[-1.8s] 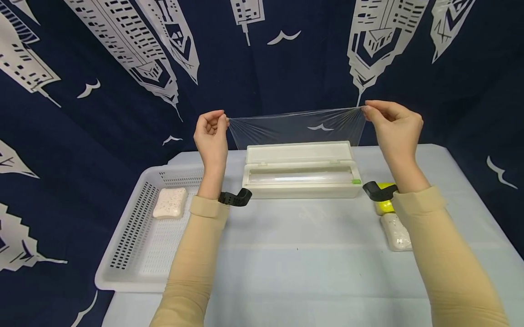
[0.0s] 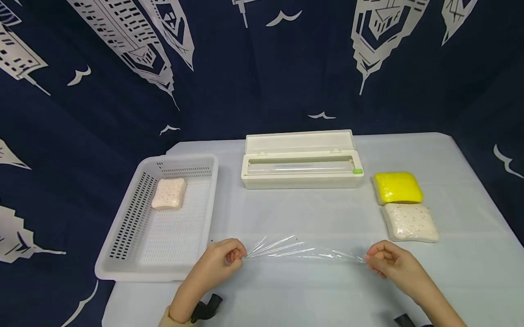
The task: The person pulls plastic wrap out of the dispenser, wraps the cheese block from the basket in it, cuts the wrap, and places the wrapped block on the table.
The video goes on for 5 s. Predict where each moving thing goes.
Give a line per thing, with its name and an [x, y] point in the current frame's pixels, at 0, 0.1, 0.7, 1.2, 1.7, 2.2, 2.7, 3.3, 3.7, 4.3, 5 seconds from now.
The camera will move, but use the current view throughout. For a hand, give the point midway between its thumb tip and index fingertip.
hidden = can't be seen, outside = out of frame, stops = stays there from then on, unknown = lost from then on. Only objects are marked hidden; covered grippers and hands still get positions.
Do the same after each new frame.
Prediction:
pale speckled cheese block: [169, 193] [169, 193] [169, 193] [169, 193] [169, 193] [169, 193] [171, 192] [171, 191] [173, 184] [242, 180] [308, 225]
left hand: [246, 258] [248, 260] [254, 259] [255, 259] [247, 240] [166, 174] [165, 182] [172, 197] [173, 188] [239, 184] [307, 224]
right hand: [371, 257] [369, 259] [363, 261] stops

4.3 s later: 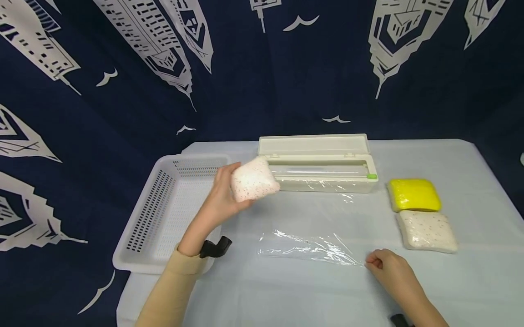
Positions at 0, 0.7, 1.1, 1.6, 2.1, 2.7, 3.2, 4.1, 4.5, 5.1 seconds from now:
pale speckled cheese block: [255, 180] [319, 228] [318, 231] [317, 229] stops
left hand: [252, 184] [318, 227] [318, 230] [311, 228] [278, 256] [275, 251] [274, 245] [273, 237] [275, 235] [266, 231]
right hand: [374, 265] [374, 265] [374, 265] [372, 265] [373, 264] [376, 264] [373, 256] [375, 243] [371, 239] [375, 234]

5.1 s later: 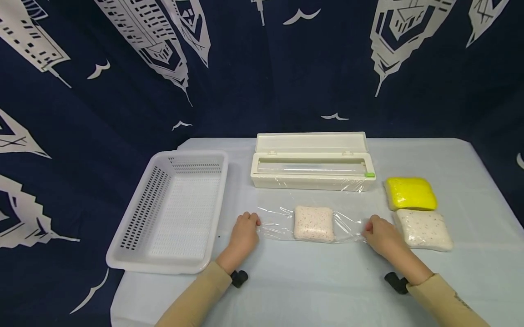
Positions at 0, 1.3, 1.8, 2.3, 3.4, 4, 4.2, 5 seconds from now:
clear plastic wrap sheet: [313, 216] [313, 216] [314, 206] [314, 201] [315, 187] [316, 189] [316, 188] [314, 206]
pale speckled cheese block: [314, 223] [314, 223] [315, 211] [314, 204] [313, 189] [314, 192] [313, 191] [313, 212]
left hand: [263, 229] [300, 237] [301, 220] [303, 206] [304, 190] [304, 192] [305, 190] [304, 219]
right hand: [372, 232] [337, 241] [341, 222] [336, 212] [335, 192] [337, 192] [336, 189] [338, 221]

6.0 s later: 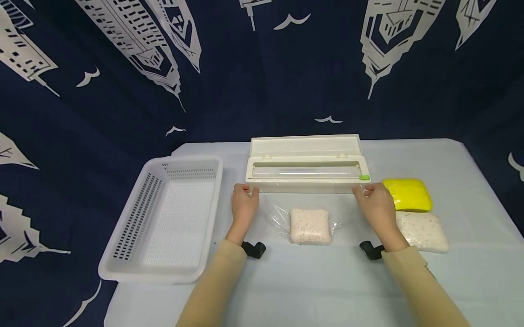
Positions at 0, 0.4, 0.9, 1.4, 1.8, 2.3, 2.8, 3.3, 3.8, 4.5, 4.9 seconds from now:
green slide cutter tab: [364, 177] [364, 177] [364, 177] [364, 177] [364, 177] [364, 177] [364, 177] [365, 177] [362, 177] [326, 177] [271, 178]
left hand: [260, 189] [254, 181] [256, 181] [253, 183] [249, 186] [301, 173] [351, 174] [369, 178] [366, 178] [328, 177] [276, 178]
right hand: [365, 188] [368, 183] [370, 182] [371, 184] [372, 183] [366, 174] [357, 175] [362, 176] [360, 178] stops

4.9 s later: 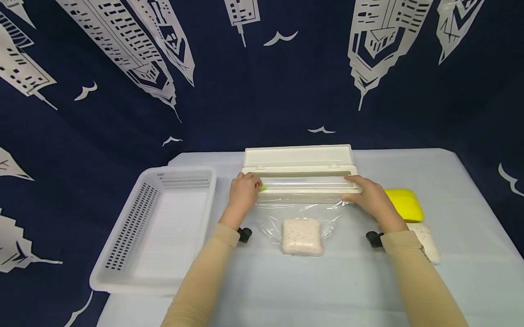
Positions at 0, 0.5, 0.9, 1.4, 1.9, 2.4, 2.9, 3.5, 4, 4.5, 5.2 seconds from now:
clear plastic wrap sheet: [301, 223] [301, 223] [298, 224] [299, 221] [299, 223] [298, 232] [298, 240] [299, 241] [301, 240] stops
green slide cutter tab: [264, 188] [244, 187] stops
left hand: [269, 188] [247, 187] [251, 196] [256, 194] [254, 193] [250, 211] [247, 241] [249, 249] [250, 251] [246, 243] [287, 225]
right hand: [349, 187] [350, 186] [350, 185] [350, 199] [354, 197] [361, 216] [363, 250] [363, 263] [357, 263] unknown

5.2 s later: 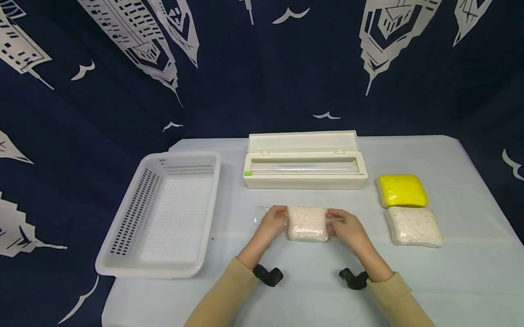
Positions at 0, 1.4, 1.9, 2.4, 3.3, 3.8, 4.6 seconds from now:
left hand: [293, 211] [292, 235] [294, 231] [298, 220] [285, 210] [290, 217] [290, 224]
right hand: [337, 216] [337, 239] [337, 230] [337, 220] [341, 216] [343, 218] [346, 227]

